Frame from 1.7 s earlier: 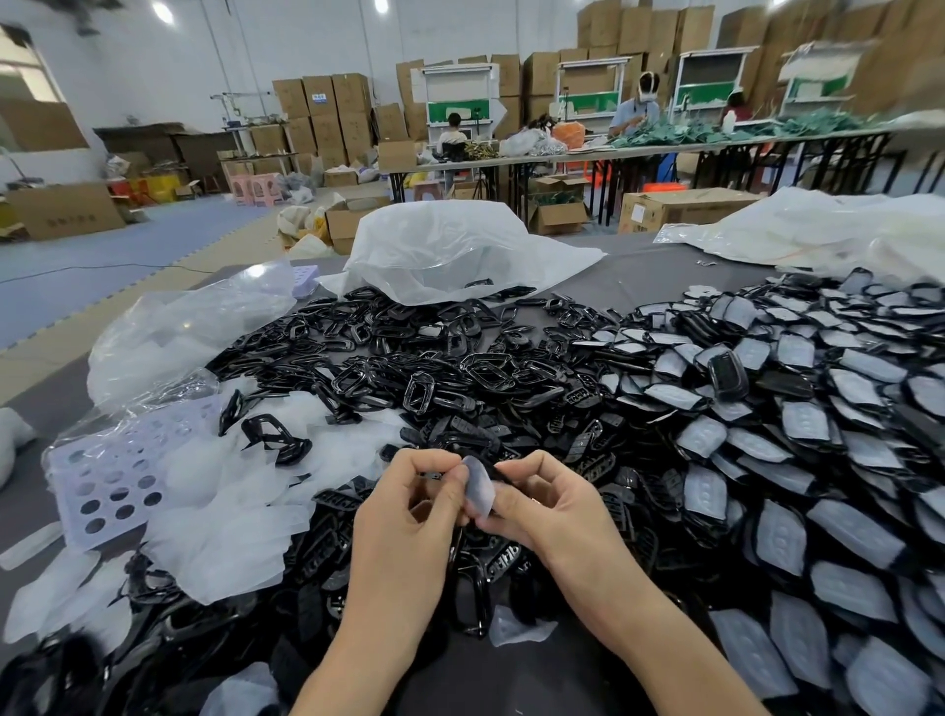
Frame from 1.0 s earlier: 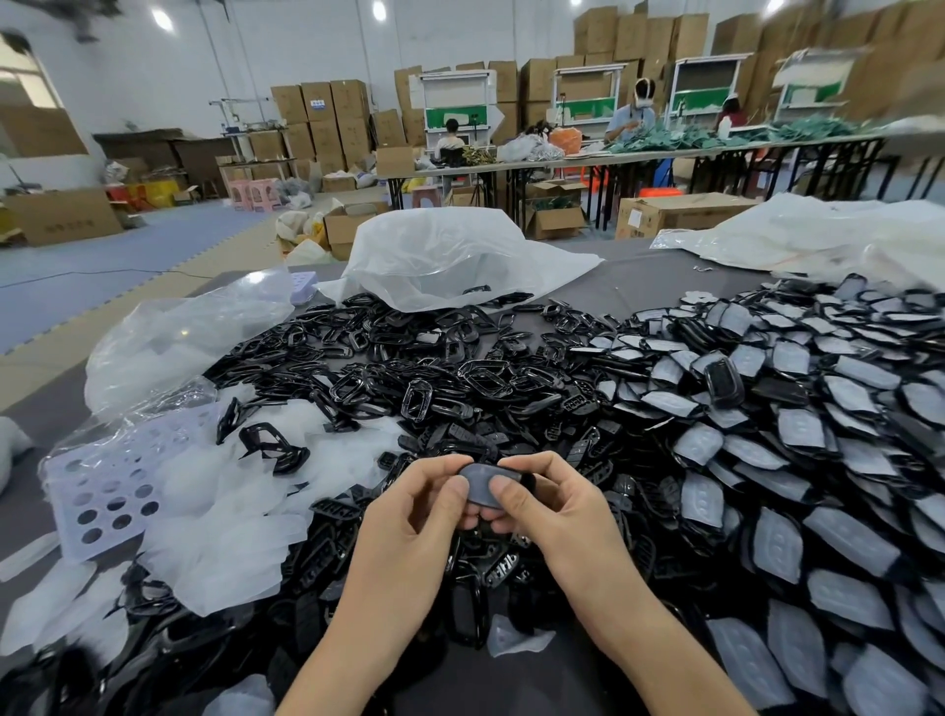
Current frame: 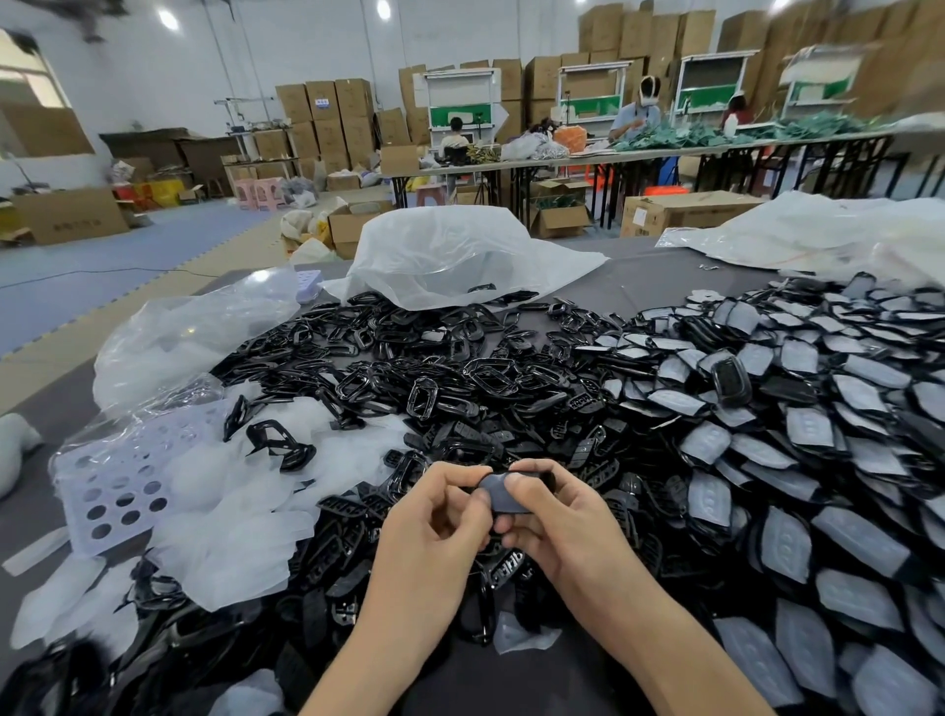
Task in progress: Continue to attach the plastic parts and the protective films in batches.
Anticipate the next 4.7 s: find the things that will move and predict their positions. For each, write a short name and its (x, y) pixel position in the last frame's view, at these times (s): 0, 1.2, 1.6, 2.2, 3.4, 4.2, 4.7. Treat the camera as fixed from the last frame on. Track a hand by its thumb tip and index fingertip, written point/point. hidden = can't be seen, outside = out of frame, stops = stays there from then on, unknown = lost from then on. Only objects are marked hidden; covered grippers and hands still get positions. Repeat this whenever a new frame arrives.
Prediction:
black plastic key shell: (512, 490) (550, 493) (541, 496) (628, 375) hidden hidden hidden
translucent protective film: (505, 493) (550, 493) (540, 495) (627, 373) hidden hidden hidden
left hand: (486, 495)/(497, 485) (542, 555)/(584, 528) (495, 503)/(513, 466) (463, 499)/(482, 471) (482, 473)/(482, 458) (429, 467)/(418, 461) (478, 457)/(498, 451)
right hand: (501, 480)/(501, 476) (533, 465)/(568, 484) (523, 466)/(549, 481) (623, 402)/(635, 350) (548, 426)/(523, 431) (561, 444)/(556, 423) (549, 450)/(545, 437)

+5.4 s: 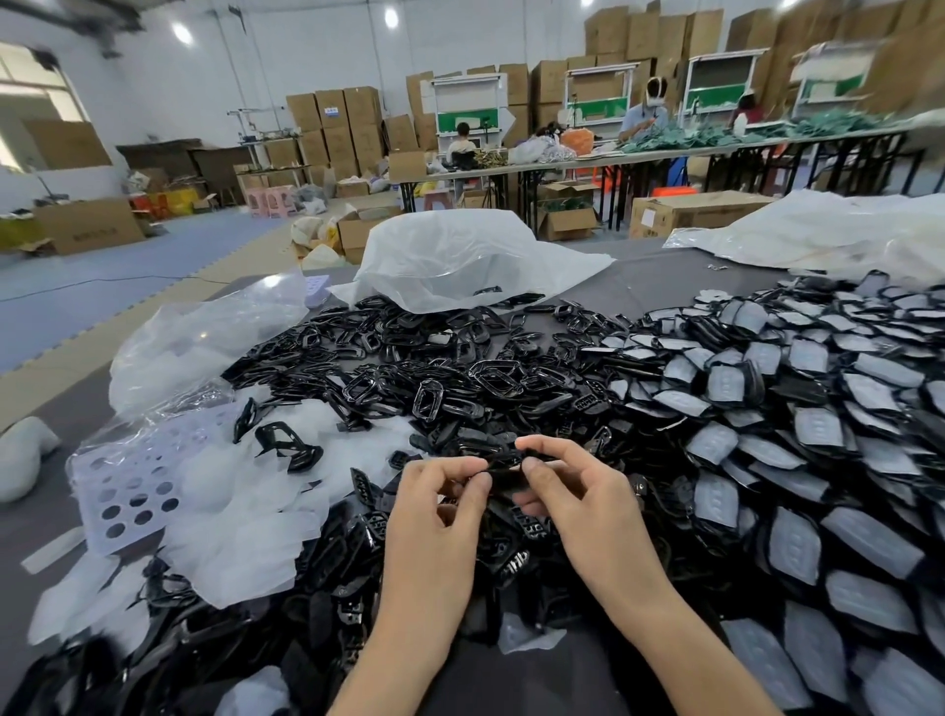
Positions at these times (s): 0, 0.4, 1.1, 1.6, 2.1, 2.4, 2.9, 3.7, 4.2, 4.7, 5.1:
black plastic key shell: (505, 469) (490, 474) (579, 440) (555, 438) (506, 466) (488, 461) (508, 476) (540, 497) (552, 492) (515, 500) (545, 445)
translucent protective film: hidden hidden (433, 485) (484, 476) (499, 484) (477, 477) (501, 479) (531, 499) (552, 492) (517, 503) (544, 445)
left hand: (483, 475)/(489, 467) (472, 467)/(467, 452) (516, 515)/(523, 487) (473, 466)/(486, 464) (482, 476)/(483, 472) (467, 467)/(461, 468) (483, 482)/(491, 474) (493, 497)/(533, 462) (551, 573)/(599, 525) (492, 488)/(507, 479) (486, 489)/(497, 465)
right hand: (525, 461)/(512, 441) (513, 463)/(499, 447) (585, 435)/(601, 430) (555, 440)/(570, 432) (504, 474)/(520, 466) (500, 478)/(507, 473) (514, 466)/(510, 453) (503, 490)/(513, 486) (537, 468)/(571, 485) (501, 478)/(506, 485) (567, 447)/(552, 417)

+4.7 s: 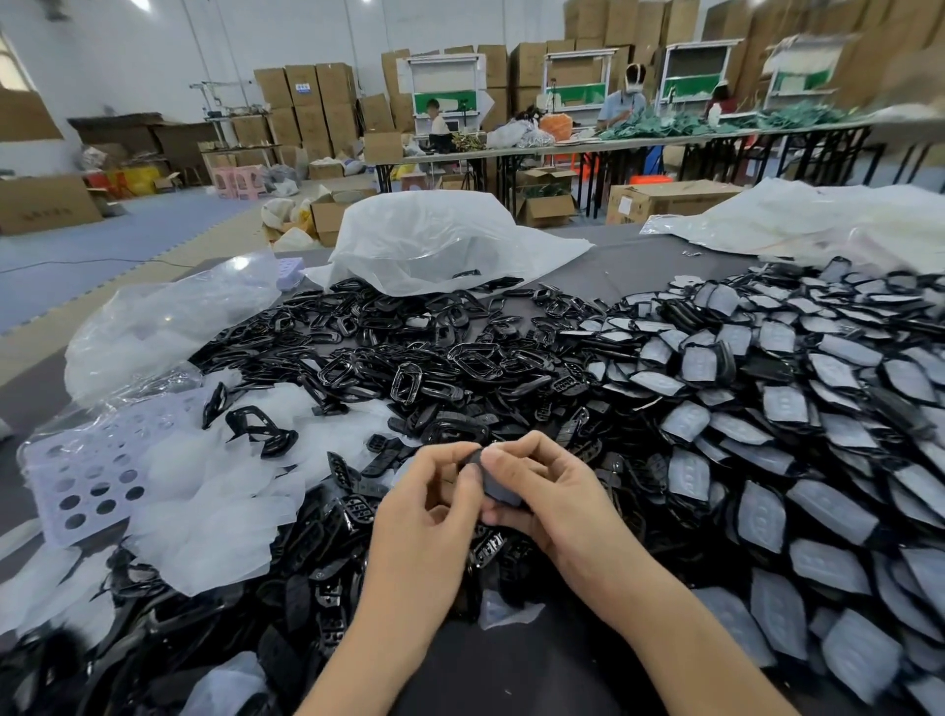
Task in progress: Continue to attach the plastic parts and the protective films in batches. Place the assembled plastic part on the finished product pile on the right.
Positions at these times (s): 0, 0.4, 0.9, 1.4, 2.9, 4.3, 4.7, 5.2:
black plastic key shell: (496, 478) (526, 424) hidden hidden hidden hidden hidden hidden
translucent protective film: (498, 481) (524, 424) hidden hidden hidden hidden hidden hidden
black plastic key shell: hidden hidden (460, 432) (464, 426) (483, 463) (539, 433) (518, 446) (511, 445)
black button insert: hidden hidden hidden (436, 459) (477, 460) hidden hidden hidden
translucent protective film: (508, 611) (508, 611) (508, 611) (508, 611) (508, 611) (497, 540) (493, 559) (493, 559)
left hand: (473, 467)/(487, 458) (467, 468)/(478, 444) (524, 550)/(511, 489) (451, 471)/(443, 470) (464, 467)/(467, 457) (491, 502)/(493, 491) (356, 443)/(333, 439) (334, 379)/(361, 368)
right hand: (482, 457)/(487, 464) (547, 426)/(532, 397) (544, 429)/(551, 377) (464, 434)/(478, 399) (498, 439)/(467, 439) (544, 424)/(534, 411) (524, 435)/(515, 421) (515, 435)/(507, 420)

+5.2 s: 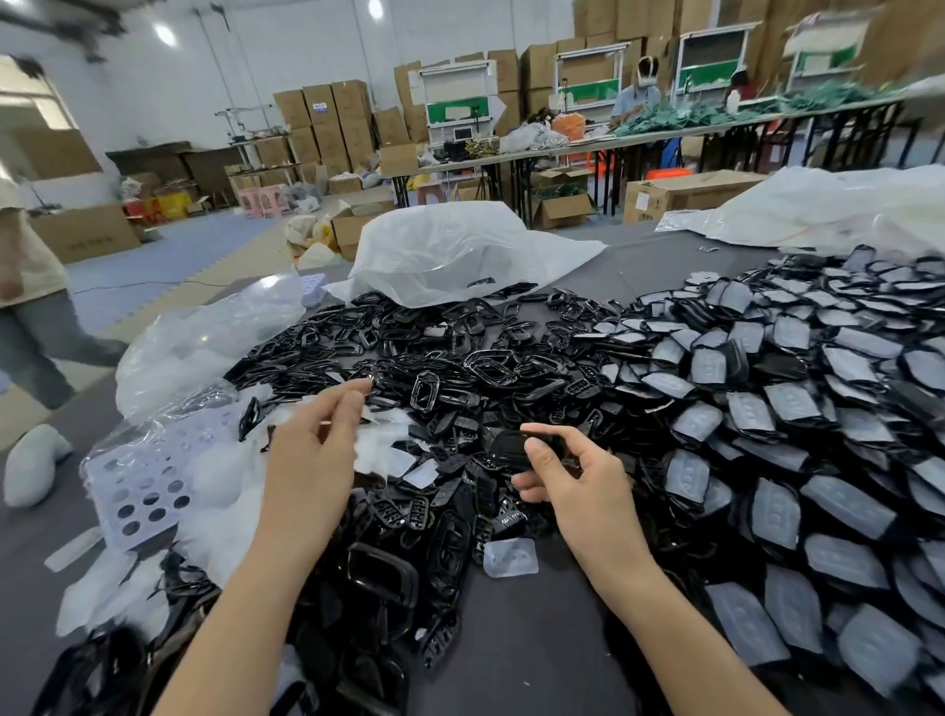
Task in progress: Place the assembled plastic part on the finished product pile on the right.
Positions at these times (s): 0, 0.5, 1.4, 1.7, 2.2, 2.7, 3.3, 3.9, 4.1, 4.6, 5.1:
black plastic key shell: (523, 449) (524, 436) (492, 455) (471, 461) (494, 466) (500, 463) (511, 482) (516, 482) (532, 480) (535, 472) (500, 490)
translucent protective film: hidden (489, 463) (485, 471) (468, 471) (485, 468) (493, 464) (507, 485) (515, 483) (532, 481) (535, 473) (500, 491)
left hand: (356, 392)/(380, 381) (470, 466)/(481, 454) (462, 460)/(469, 460) (455, 457)/(445, 447) (468, 470)/(484, 457) (471, 469)/(483, 462) (486, 481)/(509, 460) (486, 478)/(500, 447) (495, 497)/(524, 482) (494, 497)/(524, 469) (474, 482)/(497, 464)
right hand: (528, 439)/(519, 425) (533, 434)/(517, 419) (499, 458)/(488, 442) (490, 459)/(472, 447) (496, 453)/(480, 447) (506, 451)/(482, 444) (491, 473)/(503, 473) (499, 464)/(496, 467) (515, 458)/(523, 468) (521, 453)/(538, 468) (489, 469)/(492, 479)

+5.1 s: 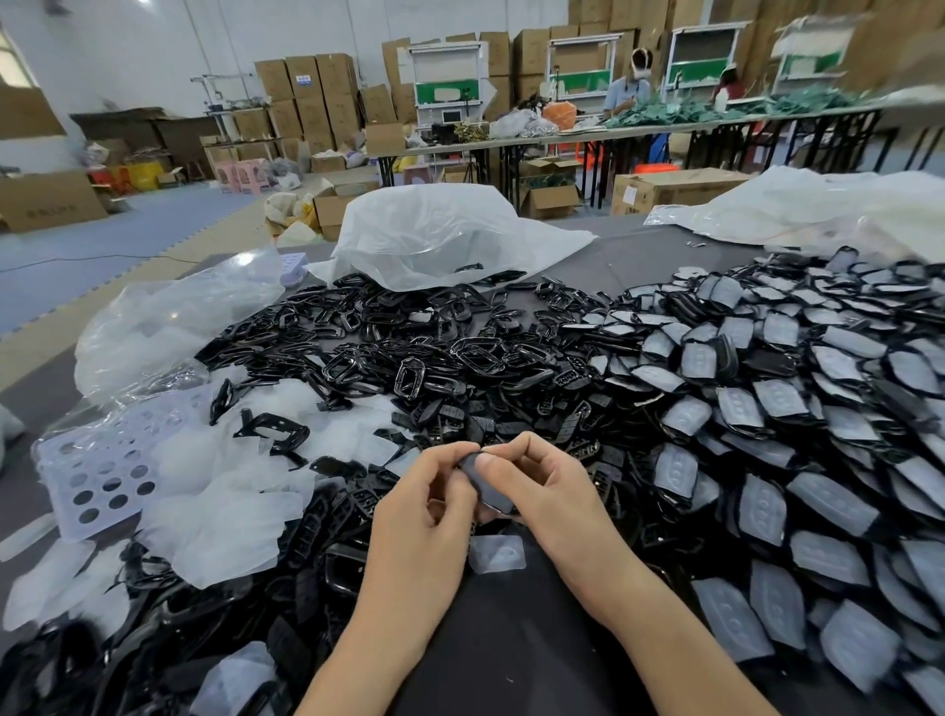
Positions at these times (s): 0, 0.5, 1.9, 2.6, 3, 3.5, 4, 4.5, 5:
black plastic key shell: (487, 481) (474, 462) hidden hidden hidden hidden hidden hidden hidden
translucent protective film: (487, 483) (471, 462) hidden hidden hidden hidden hidden hidden hidden
black plastic key shell: hidden hidden hidden (473, 443) (499, 472) (494, 471) (509, 471) (533, 442) (538, 434)
black button insert: hidden hidden (319, 450) (436, 447) (494, 472) (491, 471) hidden hidden hidden
translucent protective film: hidden hidden hidden hidden hidden hidden hidden (484, 455) (515, 505)
left hand: (461, 473)/(485, 455) (441, 456)/(457, 455) (315, 448)/(316, 452) (429, 458)/(435, 451) (485, 469)/(490, 456) (483, 472)/(487, 445) (384, 448)/(367, 435) (459, 447)/(473, 443) (529, 499)/(528, 490)
right hand: (477, 460)/(479, 470) (489, 456)/(472, 441) (400, 367)/(400, 326) (486, 431)/(485, 423) (519, 463)/(513, 455) (505, 465)/(505, 446) (512, 465)/(516, 453) (535, 444)/(534, 436) (546, 442)/(538, 430)

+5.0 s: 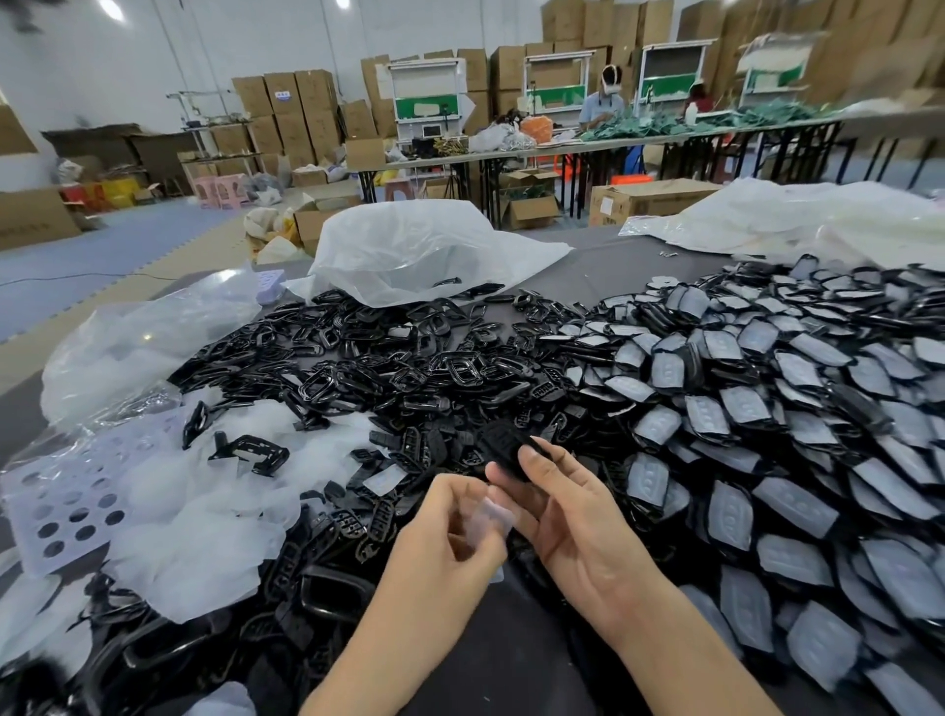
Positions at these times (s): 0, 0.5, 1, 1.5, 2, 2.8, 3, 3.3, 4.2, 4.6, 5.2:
black plastic key shell: (511, 449) (509, 456) (487, 481) (474, 482) (478, 489) (490, 488) (497, 489) (511, 497) (530, 487) (495, 507) (479, 491)
translucent protective film: (489, 521) (474, 491) (471, 488) (469, 482) (471, 491) (484, 491) (491, 493) (504, 500) (529, 487) (496, 511) (476, 491)
left hand: (503, 514)/(502, 506) (456, 486)/(467, 480) (450, 482)/(449, 481) (449, 481)/(449, 473) (470, 495)/(481, 483) (468, 494)/(481, 496) (470, 498)/(486, 486) (476, 500)/(509, 478) (509, 544)/(553, 511) (478, 492)/(491, 486) (447, 485)/(458, 471)
right hand: (518, 457)/(511, 445) (513, 462)/(515, 449) (475, 485)/(481, 472) (477, 476)/(476, 460) (484, 479)/(479, 476) (496, 474)/(489, 471) (489, 480)/(494, 475) (477, 494)/(489, 484) (515, 464)/(551, 479) (477, 480)/(496, 497) (496, 488)/(468, 471)

